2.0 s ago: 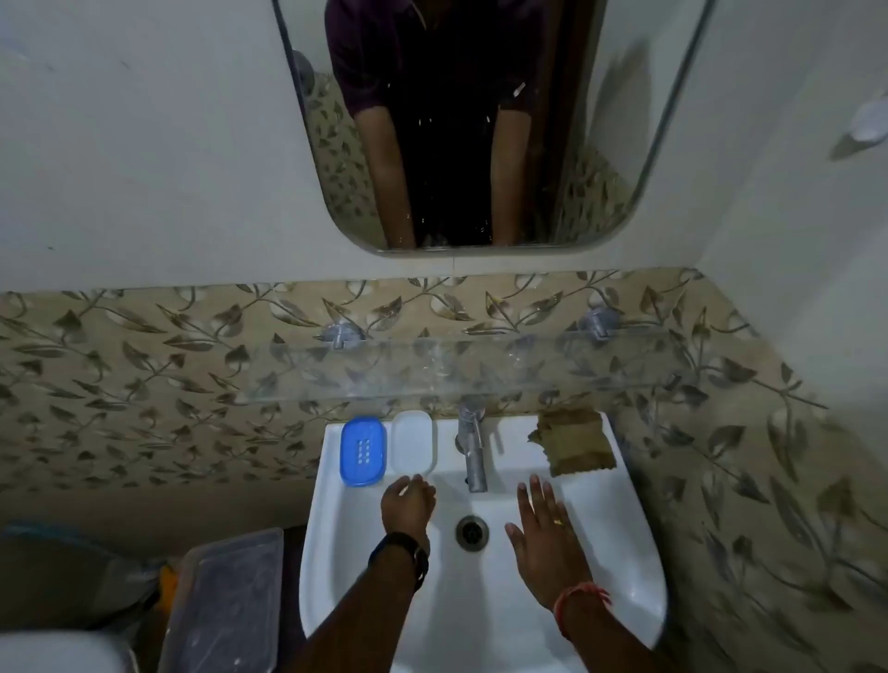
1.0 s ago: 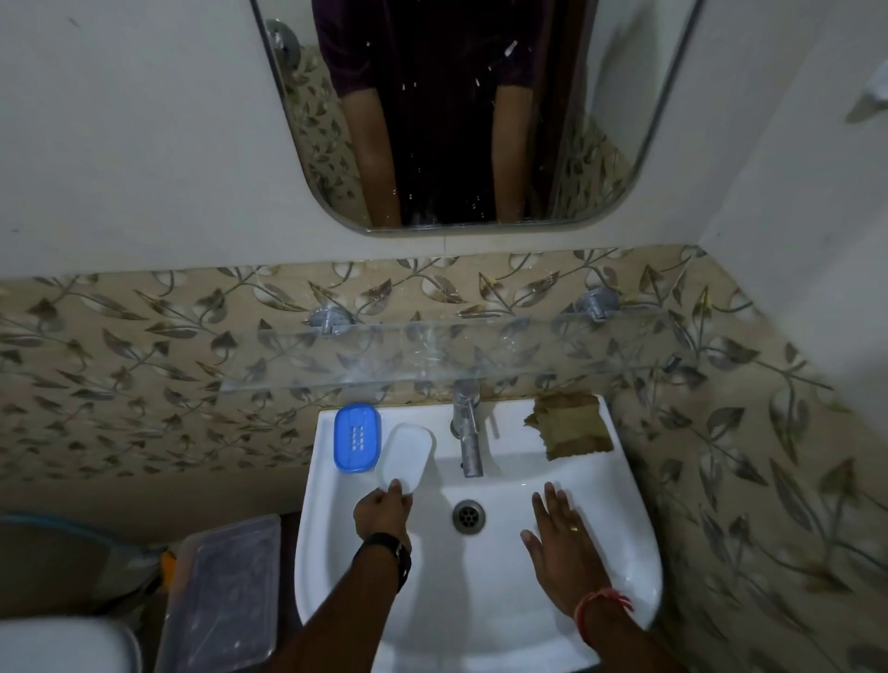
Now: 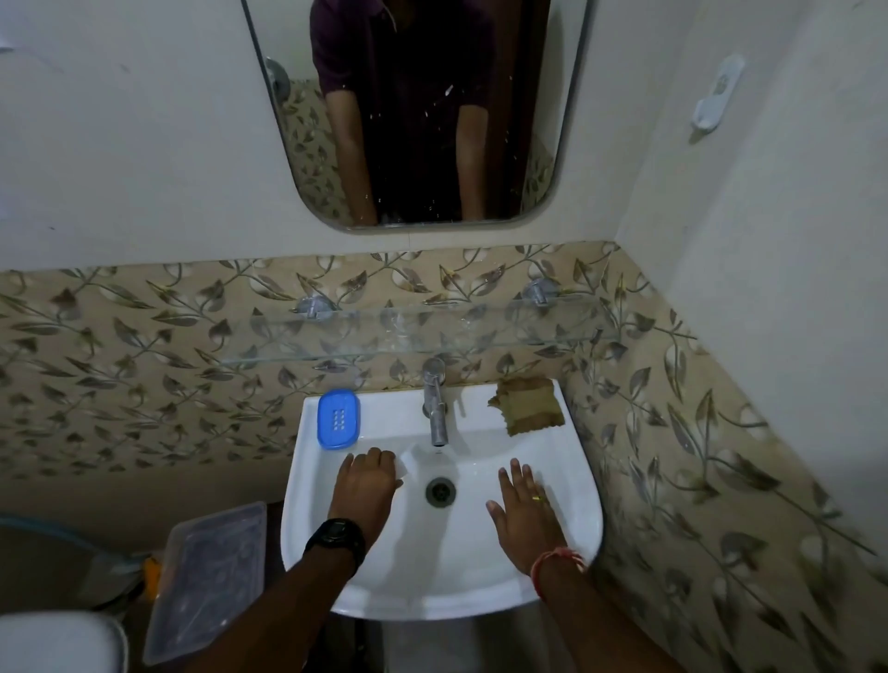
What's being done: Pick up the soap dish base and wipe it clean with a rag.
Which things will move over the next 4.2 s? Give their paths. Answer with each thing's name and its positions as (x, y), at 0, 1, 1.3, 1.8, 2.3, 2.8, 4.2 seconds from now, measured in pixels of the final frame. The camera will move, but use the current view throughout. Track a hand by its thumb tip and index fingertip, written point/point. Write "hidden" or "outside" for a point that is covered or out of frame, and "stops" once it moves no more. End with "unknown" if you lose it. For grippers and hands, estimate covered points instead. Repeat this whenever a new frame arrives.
white soap dish half: (384, 468) (396, 465) (401, 454) (389, 474) (390, 463) (395, 467) (378, 453)
olive-brown rag: (527, 404) (521, 395) (519, 394) (460, 494) (403, 455) (405, 462) (394, 439)
left hand: (398, 477)/(388, 456) (389, 486)/(375, 475) (390, 473)/(378, 472) (368, 486)/(364, 493) (380, 486)/(381, 465) (390, 482)/(393, 466) (363, 404)/(420, 421)
right hand: (491, 499)/(505, 464) (514, 401)/(534, 381) (525, 401)/(525, 394) (468, 487)/(466, 465) (409, 474)/(389, 453) (424, 465)/(406, 451) (381, 441)/(371, 422)

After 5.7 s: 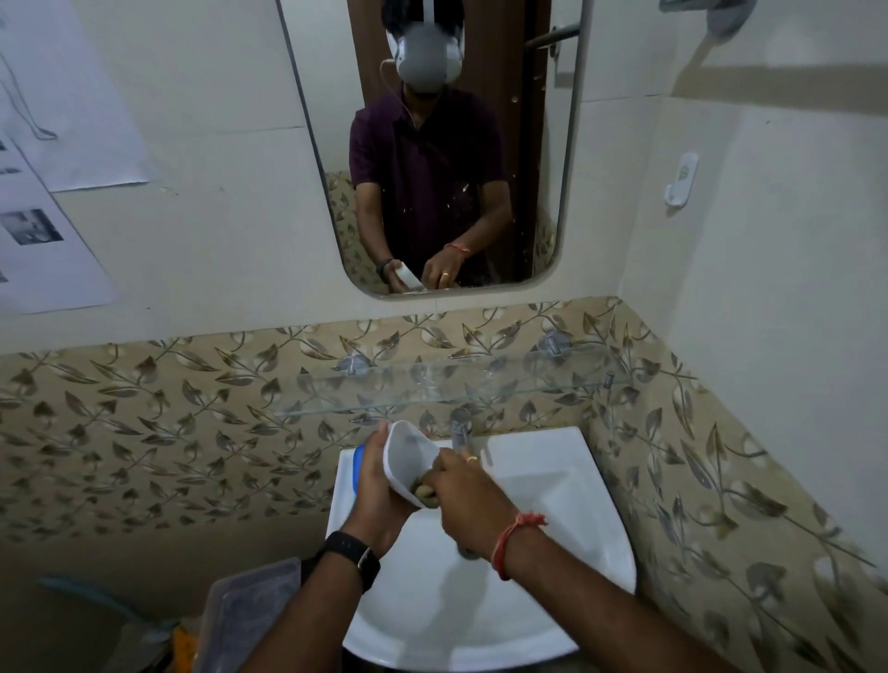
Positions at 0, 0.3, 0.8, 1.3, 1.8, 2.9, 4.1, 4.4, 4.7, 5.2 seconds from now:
white soap dish half: (409, 462) (401, 450) (411, 455) (418, 469) (421, 477) hidden (421, 453) (429, 442) (439, 439) (424, 430)
olive-brown rag: (426, 491) (413, 462) (426, 485) (427, 445) (432, 447) (423, 456) (466, 453) (474, 456) (479, 453) (440, 438)
left hand: (384, 429)/(423, 436) (390, 428)/(438, 440) (400, 426)/(447, 447) (405, 429)/(449, 440) (410, 429)/(453, 444) (401, 448)/(440, 451) (384, 450)/(421, 445) (400, 456)/(417, 443) (413, 452)/(431, 443) (445, 464)/(454, 453)
right hand: (446, 491)/(424, 485) (410, 459)/(400, 472) (409, 462)/(412, 482) (414, 440)/(420, 459) (420, 445)/(427, 464) (438, 491)/(425, 444) (477, 458)/(467, 431) (480, 456)/(472, 437) (484, 451)/(480, 432) (455, 468)/(450, 426)

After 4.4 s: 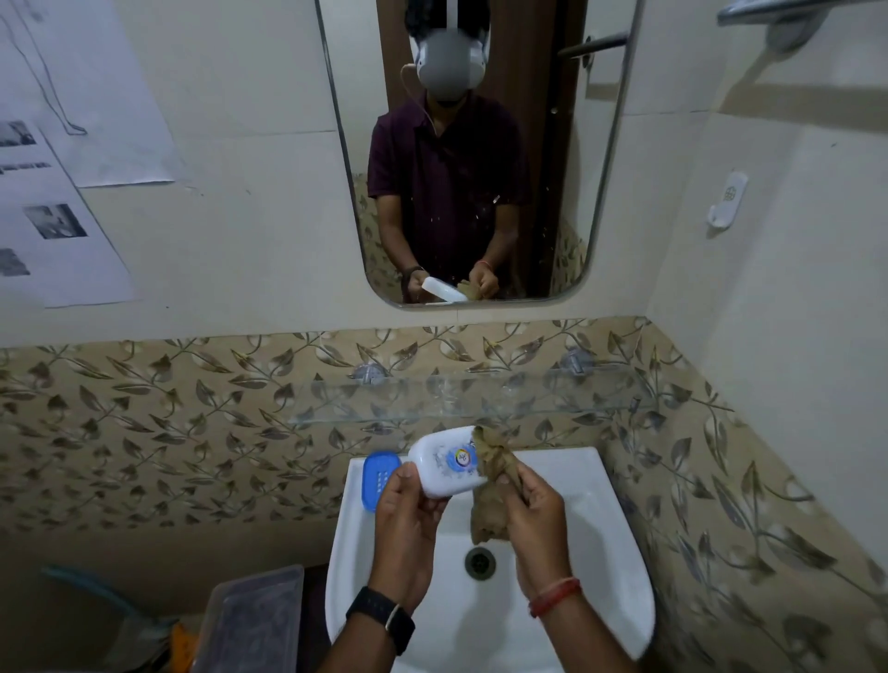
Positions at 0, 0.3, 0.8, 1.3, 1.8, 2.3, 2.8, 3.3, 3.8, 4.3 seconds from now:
white soap dish half: (447, 462) (458, 459) (443, 450) (454, 453) (471, 444) (455, 474) (467, 447) (457, 461) (477, 476) (436, 485)
olive-brown rag: (493, 479) (498, 476) (460, 460) (450, 484) (453, 485) (484, 455) (440, 480) (504, 459) (530, 461) (445, 512)
left hand: (416, 475)/(434, 462) (431, 473)/(449, 463) (463, 487)/(473, 476) (453, 485)/(466, 469) (454, 475)/(459, 462) (430, 476)/(451, 463) (429, 478)/(446, 463) (423, 473)/(442, 462) (434, 509)/(428, 471) (408, 470)/(453, 471)
right hand: (499, 480)/(491, 459) (503, 474)/(500, 453) (474, 492)/(471, 447) (491, 519)/(455, 487) (489, 499)/(454, 472) (518, 473)/(490, 442) (475, 506)/(432, 474) (512, 475)/(501, 440) (516, 458)/(516, 443) (460, 512)/(437, 489)

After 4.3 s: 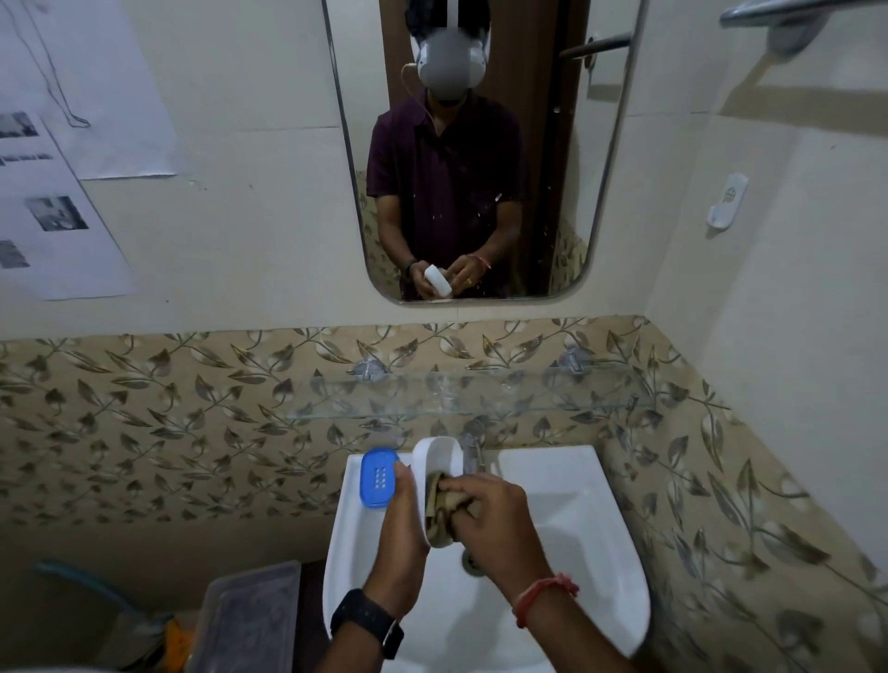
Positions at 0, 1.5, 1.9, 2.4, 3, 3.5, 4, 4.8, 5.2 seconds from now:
white soap dish half: (436, 480) (449, 491) (445, 487) (449, 476) (452, 476) (442, 497) (439, 486) (444, 497) (420, 476)
olive-brown rag: (444, 506) (456, 472) (449, 467) (457, 536) (438, 476) (450, 464) (502, 442) (481, 473) (458, 553)
left hand: (407, 464)/(452, 466) (424, 456)/(463, 452) (418, 455)/(458, 455) (419, 457)/(458, 465) (436, 479)/(471, 473) (414, 458)/(454, 457) (425, 459)/(447, 447) (429, 464)/(454, 458) (380, 459)/(431, 458)
right hand: (459, 506)/(436, 484) (475, 474)/(448, 457) (462, 470)/(441, 467) (460, 536)/(450, 542) (455, 499)/(439, 473) (482, 462)/(457, 452) (515, 437)/(491, 407) (497, 467)/(468, 433) (469, 556)/(451, 505)

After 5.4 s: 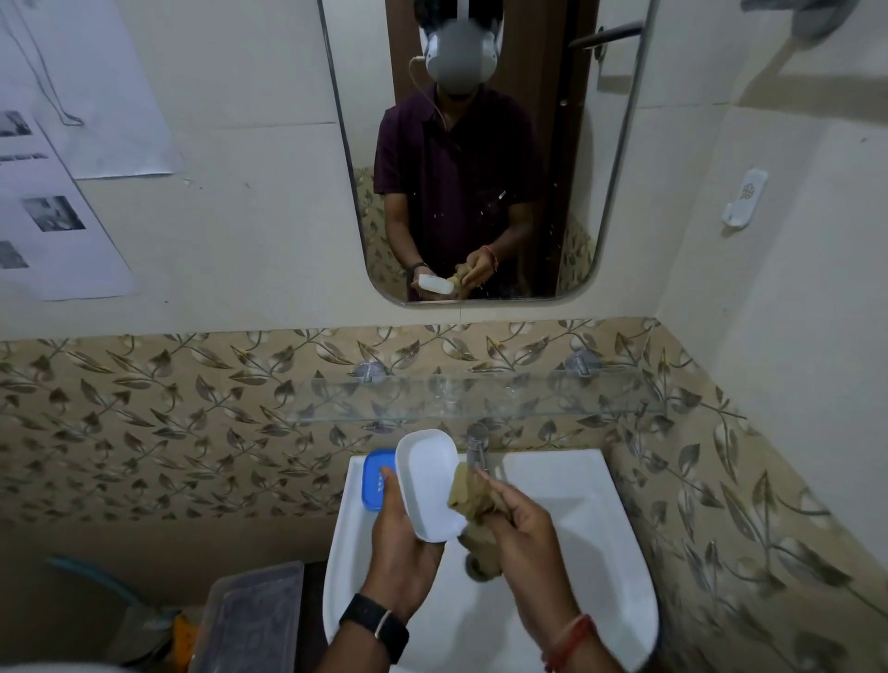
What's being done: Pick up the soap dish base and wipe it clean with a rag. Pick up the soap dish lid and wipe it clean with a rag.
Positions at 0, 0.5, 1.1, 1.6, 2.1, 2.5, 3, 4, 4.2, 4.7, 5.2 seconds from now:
white soap dish half: (430, 484) (421, 479) (437, 497) (423, 472) (424, 468) stops
blue slotted soap dish half: (376, 477) (376, 477) (376, 477) (376, 477) (376, 477) (376, 477) hidden hidden (399, 524) (438, 508) (466, 486)
olive-brown rag: (475, 512) (466, 540) (470, 489) (468, 572) hidden hidden hidden hidden (448, 499) (458, 524) (493, 474)
left hand: (395, 467)/(443, 462) (406, 467)/(415, 452) (426, 477)/(425, 460) (432, 487)/(430, 487) unknown
right hand: (487, 524)/(469, 475) (466, 535)/(454, 504) (476, 506)/(468, 456) (467, 573)/(452, 551) unknown

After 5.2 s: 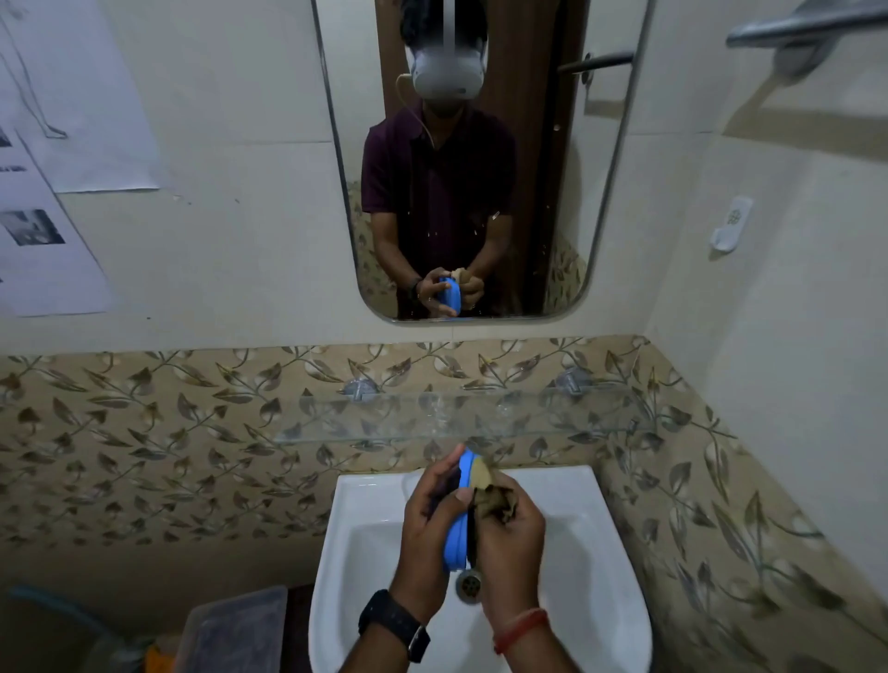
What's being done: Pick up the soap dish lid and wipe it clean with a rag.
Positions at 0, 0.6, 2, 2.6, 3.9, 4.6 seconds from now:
blue slotted soap dish half: (461, 511) (452, 524) (422, 520) (427, 522) (422, 507) (433, 512)
olive-brown rag: (488, 498) (477, 502) (451, 534) (450, 499) (451, 562) (474, 523)
left hand: (472, 487)/(466, 451) (450, 488)/(460, 456) (413, 482)/(430, 453) (425, 478)/(442, 449) (408, 466)/(416, 442) (444, 489)/(431, 470)
right hand: (469, 482)/(472, 466) (493, 511)/(464, 475) (473, 536)/(435, 521) (468, 494)/(437, 468) (458, 564)/(423, 536) (486, 536)/(472, 483)

